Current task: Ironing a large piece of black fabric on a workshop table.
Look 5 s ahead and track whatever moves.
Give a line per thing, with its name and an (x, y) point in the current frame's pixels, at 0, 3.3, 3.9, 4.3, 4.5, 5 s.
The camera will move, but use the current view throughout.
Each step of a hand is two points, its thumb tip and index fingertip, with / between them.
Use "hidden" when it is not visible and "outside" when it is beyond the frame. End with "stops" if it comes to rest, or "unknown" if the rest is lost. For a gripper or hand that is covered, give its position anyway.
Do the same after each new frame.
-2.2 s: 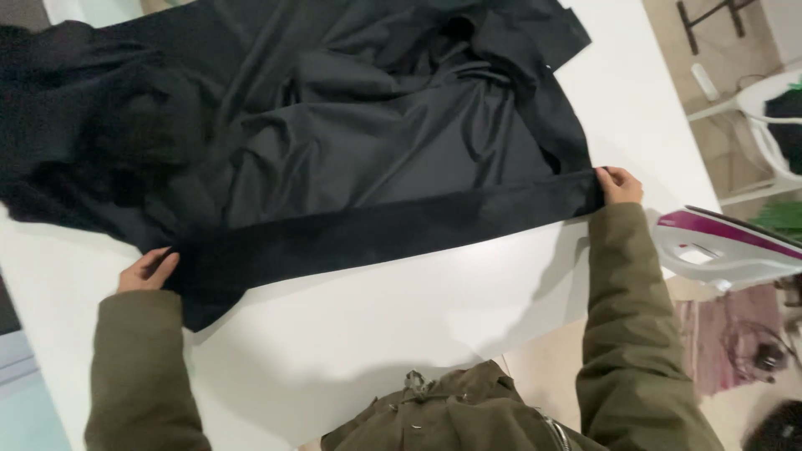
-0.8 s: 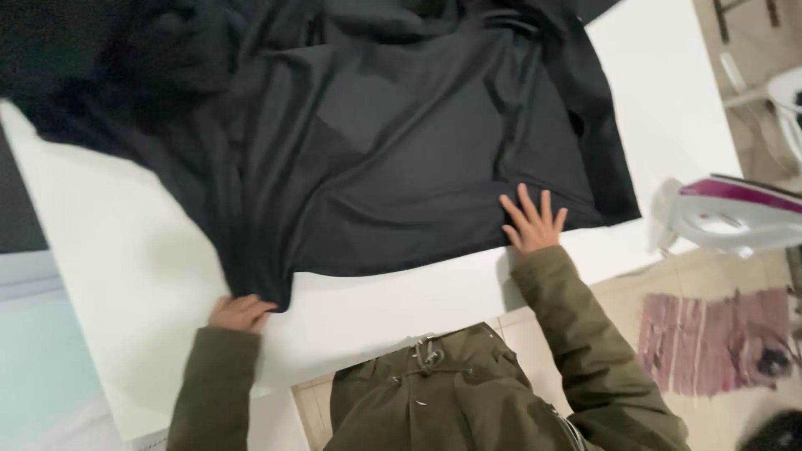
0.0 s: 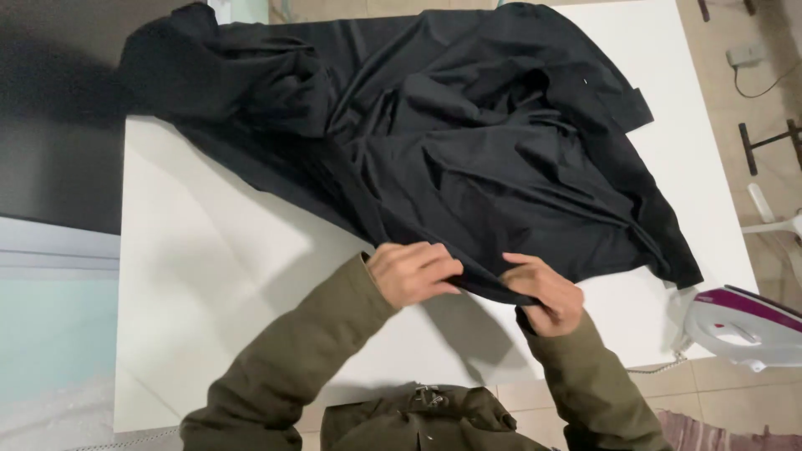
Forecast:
large black fabric garment: (420, 132) (404, 198) (410, 192) (427, 170) (427, 169) (437, 184)
left hand: (450, 280)/(455, 265) (247, 288)/(259, 240) (247, 342)/(219, 307) (250, 322)/(222, 292) (250, 321)/(224, 286) (233, 342)/(215, 295)
right hand: (521, 287)/(510, 283) (612, 215)/(643, 196) (632, 300)/(623, 294) (645, 242)/(619, 224) (715, 220)/(720, 213) (697, 245)/(768, 228)

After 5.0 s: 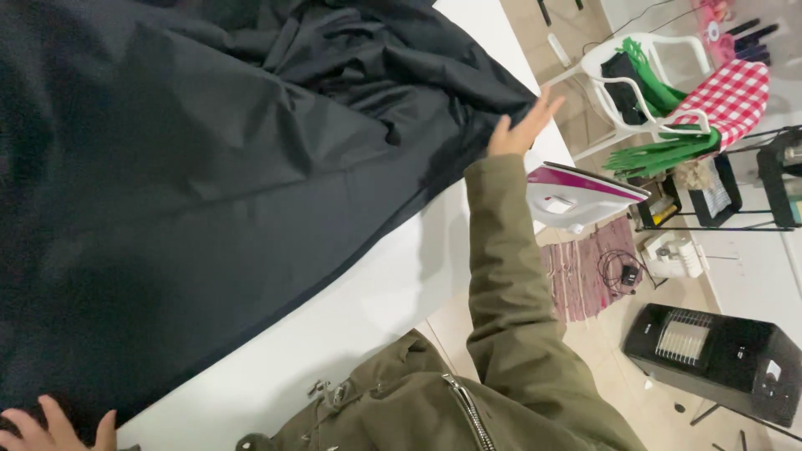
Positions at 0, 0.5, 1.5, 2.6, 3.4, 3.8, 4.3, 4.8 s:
large black fabric garment: (226, 163) (235, 155) (247, 174) stops
white and magenta iron: (579, 198) (579, 198) (609, 195) (416, 258) (410, 249) (391, 256) (378, 263) (390, 254)
left hand: (102, 420)/(35, 396) (100, 429)/(49, 417) (378, 319)/(369, 272) (395, 306)/(383, 268) (383, 316)/(368, 278) (349, 327)/(324, 297) (314, 333)/(284, 312) (313, 335)/(284, 314)
right hand: (507, 121)/(551, 87) (452, 195)/(481, 163) (564, 212)/(589, 210) (414, 251)/(433, 250) (416, 242)/(432, 225) (406, 263)/(407, 231) (389, 259)/(391, 228) (399, 251)/(405, 221)

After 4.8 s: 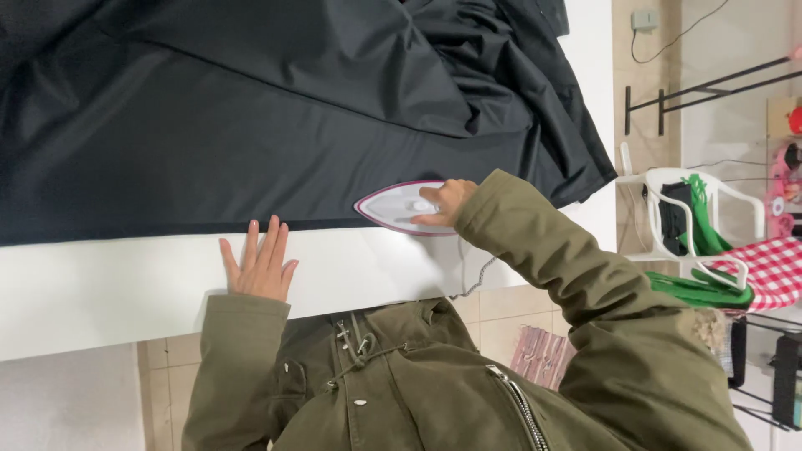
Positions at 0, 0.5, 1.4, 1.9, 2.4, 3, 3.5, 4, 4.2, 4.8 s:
large black fabric garment: (307, 94) (307, 94) (307, 94) (317, 89) (319, 96) (338, 100) (325, 95) (313, 86) (311, 88) (299, 84)
white and magenta iron: (412, 208) (451, 204) (458, 202) (451, 205) (445, 208) (450, 212) (449, 211) (438, 211) (430, 214) (408, 220)
left hand: (299, 263)/(283, 228) (294, 264)/(279, 228) (133, 250)/(108, 240) (177, 214)/(183, 225) (163, 219)/(162, 224) (169, 228)/(166, 238) (166, 232)/(160, 241) (174, 225)/(176, 232) (179, 222)/(182, 229) (186, 223)/(190, 231)
right hand: (414, 225)/(429, 204) (454, 220)/(461, 191) (472, 220)/(473, 191) (462, 228)/(461, 197) (468, 211)/(470, 185) (481, 215)/(469, 201) (458, 227)/(464, 202) (447, 227)/(453, 199) (438, 230)/(447, 203) (415, 234)/(427, 209)

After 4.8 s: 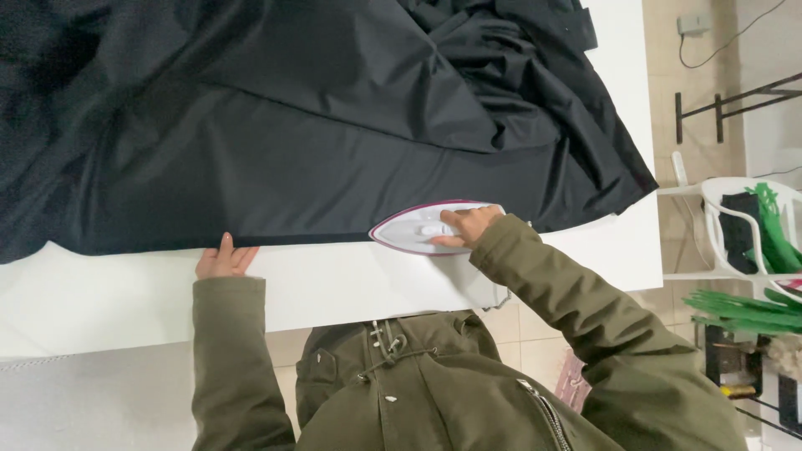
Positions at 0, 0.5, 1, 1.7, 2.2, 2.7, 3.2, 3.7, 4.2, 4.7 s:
large black fabric garment: (326, 106) (325, 92) (320, 64) (331, 82) (321, 95) (331, 93) (327, 78) (324, 79) (326, 82) (332, 105)
white and magenta iron: (429, 229) (421, 223) (410, 218) (410, 222) (404, 221) (395, 226) (383, 223) (371, 221) (365, 221) (355, 228)
left hand: (225, 237)/(229, 245) (232, 234)/(228, 241) (242, 221)/(233, 226) (253, 249)/(245, 236) (254, 235)/(258, 244) (260, 236)/(267, 243) (259, 231)/(266, 237) (263, 232)/(269, 234) (266, 234)/(273, 234) (237, 244)/(242, 244)
right hand: (436, 242)/(447, 218) (424, 234)/(439, 207) (414, 227)/(431, 205) (414, 230)/(430, 207) (408, 230)/(424, 207) (401, 240)/(414, 212) (386, 239)/(400, 212) (376, 234)/(392, 209) (367, 230)/(387, 210) (360, 236)/(379, 214)

